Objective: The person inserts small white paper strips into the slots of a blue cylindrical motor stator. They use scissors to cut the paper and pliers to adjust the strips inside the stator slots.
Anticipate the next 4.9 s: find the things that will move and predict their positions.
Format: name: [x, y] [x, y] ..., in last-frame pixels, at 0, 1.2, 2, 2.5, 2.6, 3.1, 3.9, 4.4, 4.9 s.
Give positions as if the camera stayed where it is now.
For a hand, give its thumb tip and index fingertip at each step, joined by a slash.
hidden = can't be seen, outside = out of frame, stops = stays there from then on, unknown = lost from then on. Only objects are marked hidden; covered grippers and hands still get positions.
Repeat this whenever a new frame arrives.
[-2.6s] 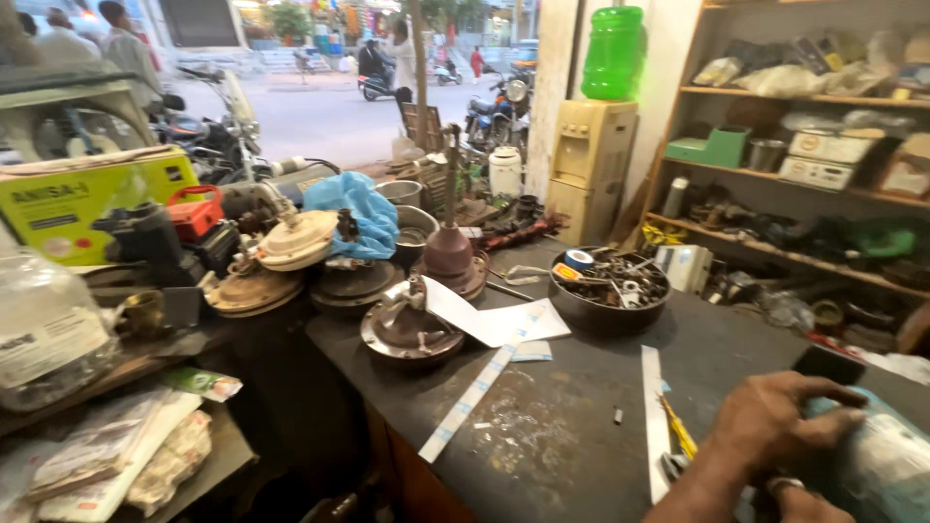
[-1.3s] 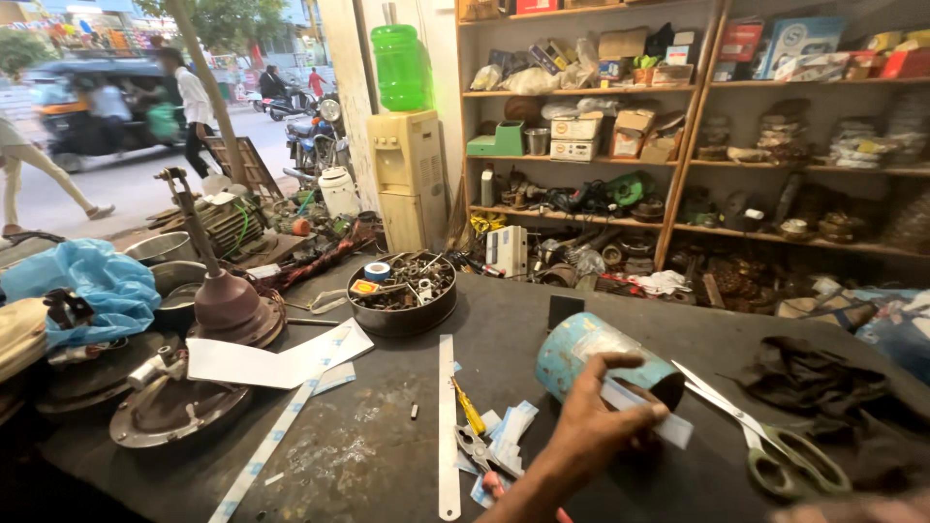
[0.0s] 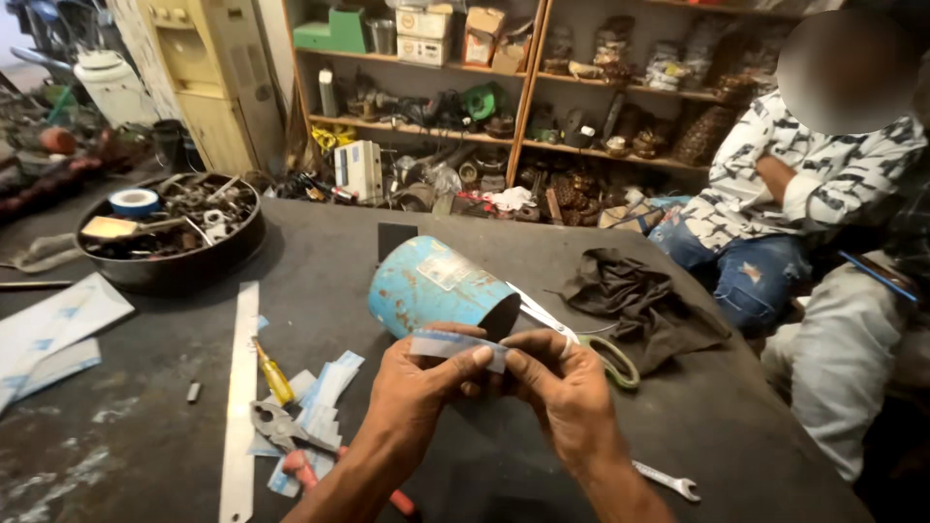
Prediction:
small white paper strip: [456, 349] [469, 344] [481, 356] [475, 357] [473, 351] [485, 362] [470, 355] [475, 340] [483, 346]
left hand: [480, 357]/[482, 342] [486, 356]/[488, 341] [501, 369]/[497, 356] [499, 371]/[494, 360] [492, 362]/[490, 351] [476, 357]/[482, 368] [494, 364]/[492, 347] [490, 361]/[493, 343] [495, 364]/[494, 354]
right hand: [515, 359]/[505, 351] [531, 365]/[533, 334] [516, 368]/[540, 328] [524, 362]/[548, 336] [521, 377]/[542, 335] [509, 366]/[510, 353] [523, 364]/[513, 356] [531, 360]/[524, 344] [522, 369]/[545, 315]

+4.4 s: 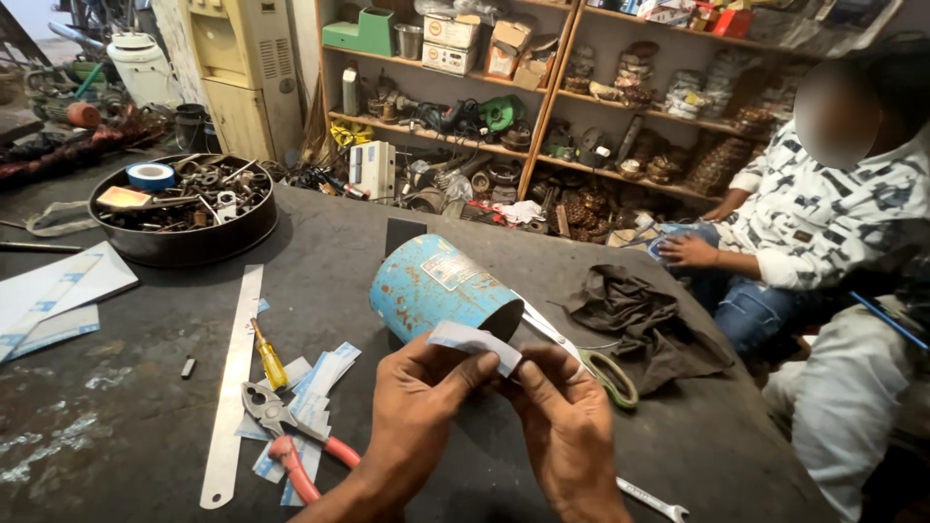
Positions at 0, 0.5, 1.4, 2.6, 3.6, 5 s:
small white paper strip: [475, 343] [482, 350] [475, 351] [501, 416] stops
left hand: [489, 365]/[494, 347] [494, 369]/[494, 359] [491, 367]/[492, 357] [301, 416]/[331, 393] [313, 416]/[328, 404] [484, 365]/[481, 351]
right hand: [530, 369]/[525, 352] [521, 377]/[549, 325] [530, 369]/[553, 333] [520, 395]/[524, 385] [512, 398]/[521, 389] [520, 377]/[514, 367]

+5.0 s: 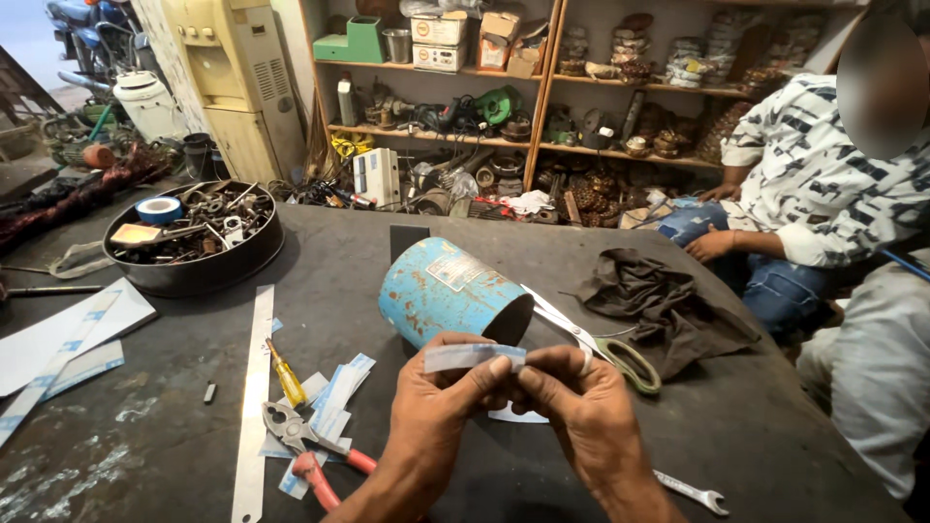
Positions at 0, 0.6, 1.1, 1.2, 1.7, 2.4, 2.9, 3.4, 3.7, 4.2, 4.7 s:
small white paper strip: [474, 356] [476, 367] [478, 349] [474, 339] [493, 358] [488, 367] [474, 361] [476, 352] [472, 348] [484, 372] [484, 344]
left hand: [495, 362]/[491, 348] [502, 373]/[499, 363] [496, 364]/[499, 351] [488, 360]/[490, 345] [507, 370]/[503, 359] [510, 377]/[505, 366] [498, 378]/[498, 371] [487, 353]/[496, 347] [489, 355]/[495, 345] [509, 378]/[510, 360] [492, 359]/[493, 345]
right hand: [533, 371]/[526, 361] [528, 373]/[519, 365] [535, 367]/[532, 348] [531, 372]/[538, 333] [529, 372]/[547, 324] [527, 367]/[555, 335] [514, 376]/[535, 335] [519, 374]/[514, 364] [526, 370]/[516, 363] [531, 364]/[524, 358] [527, 375]/[541, 325]

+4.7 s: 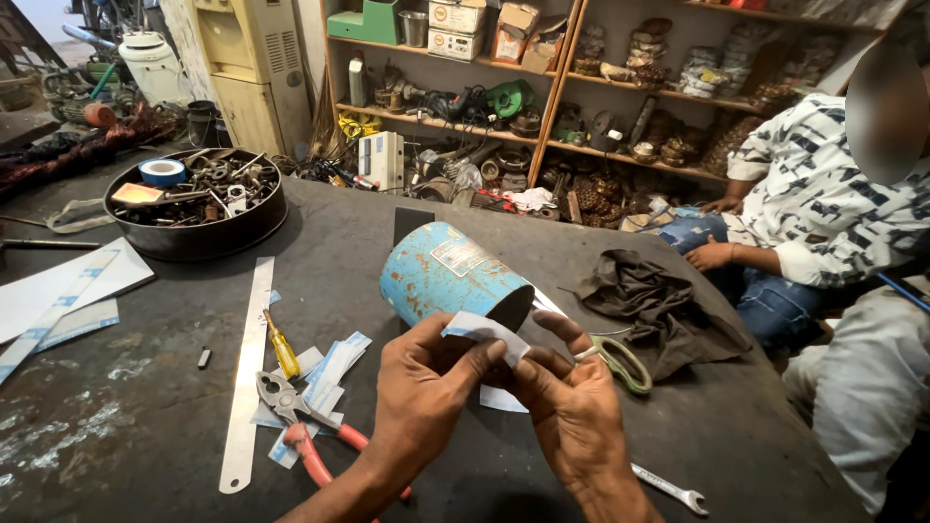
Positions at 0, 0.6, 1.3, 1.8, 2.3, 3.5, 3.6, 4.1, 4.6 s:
small white paper strip: [487, 333] [491, 342] [485, 342] [509, 388] [514, 389] hidden hidden hidden [500, 382]
small white paper strip: hidden hidden hidden hidden hidden [488, 396] [489, 374] [465, 339] [466, 347]
left hand: [495, 347]/[496, 334] [505, 357]/[503, 344] [495, 355]/[494, 343] [380, 272]/[374, 273] [293, 389]/[346, 382] [460, 393]/[446, 374] [473, 374]/[461, 351] [485, 347]/[491, 333] [492, 355]/[495, 339]
right hand: [526, 366]/[543, 318] [527, 360]/[552, 320] [528, 362]/[551, 322] [542, 378]/[540, 365] [533, 374]/[540, 359] [520, 361]/[486, 374] [517, 371]/[502, 361] [521, 360]/[513, 351] [522, 365]/[512, 353]

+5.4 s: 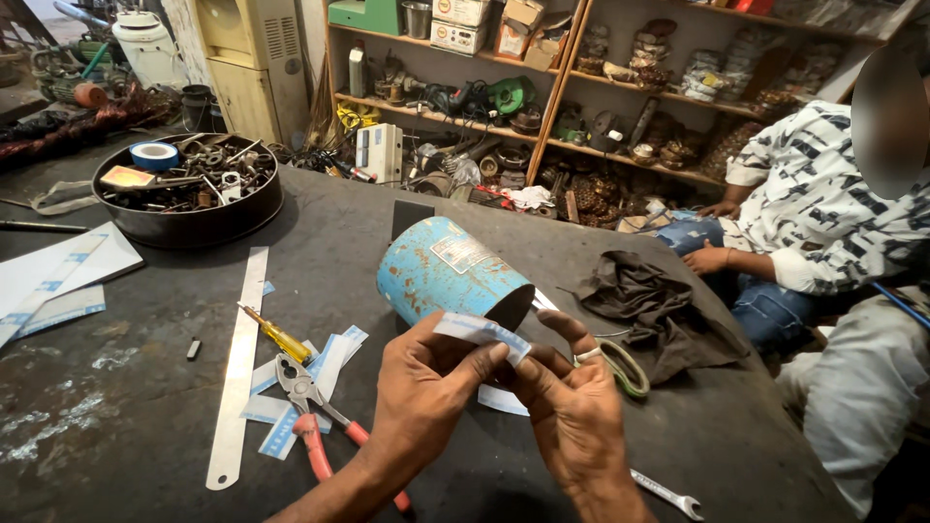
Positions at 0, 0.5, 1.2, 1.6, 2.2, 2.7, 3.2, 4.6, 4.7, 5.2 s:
small white paper strip: [482, 333] [490, 349] [484, 348] [504, 356] [468, 334] [469, 349] [478, 332] [471, 344] [462, 336] [471, 351]
left hand: [499, 352]/[500, 340] [505, 363]/[502, 349] [499, 357]/[496, 348] [486, 364]/[484, 369] [487, 341]/[492, 330] [496, 359]/[498, 344] [489, 345]/[494, 334] [486, 351]/[485, 344] [477, 343]/[479, 338] [493, 362]/[489, 335]
right hand: [526, 363]/[544, 315] [526, 362]/[548, 326] [521, 363]/[545, 320] [525, 363]/[533, 349] [526, 361]/[517, 356] [523, 369]/[514, 359] [532, 367]/[538, 330] [510, 346]/[536, 311] [507, 345]/[532, 308] [507, 365]/[534, 320]

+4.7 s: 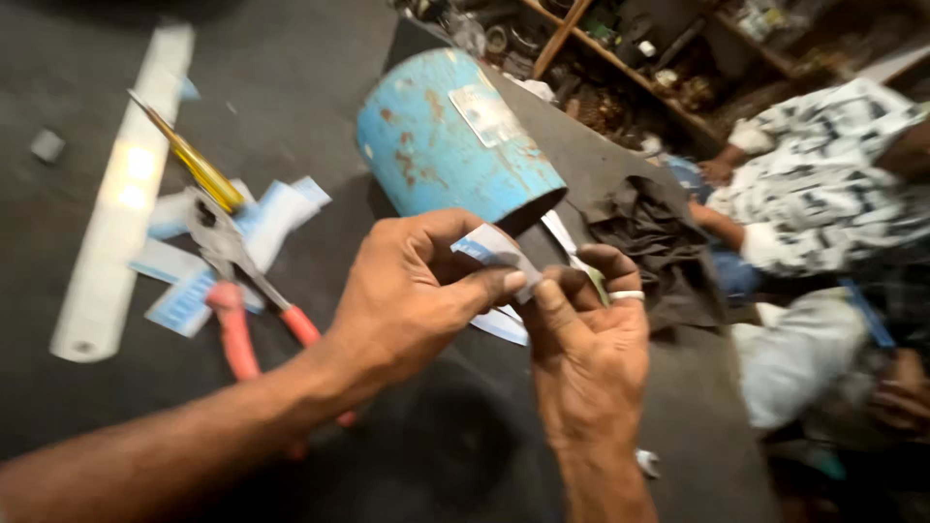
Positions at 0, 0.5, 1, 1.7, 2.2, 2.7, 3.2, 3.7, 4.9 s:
small white paper strip: [497, 254] [506, 278] [503, 429] [486, 440] [510, 422] [506, 422] [515, 410] [504, 428] [516, 423]
small steel wrench: [647, 463] [647, 463] [604, 422] [560, 435] [522, 405] [515, 422] [616, 363] [610, 368] [536, 416]
left hand: [525, 272]/[523, 264] [543, 305]/[541, 265] [488, 414]/[494, 418] [470, 453]/[499, 450] [483, 450]/[491, 450] [481, 440]/[477, 438] [516, 393]/[524, 372] [493, 438]/[507, 401] [460, 462]/[516, 447]
right hand: [553, 281]/[596, 241] [543, 305]/[590, 256] [618, 453]/[622, 399] [557, 463]/[554, 421] [534, 417]/[529, 393] [537, 450]/[524, 420] [616, 381]/[631, 353] [611, 383]/[629, 358] [550, 431]/[545, 408]

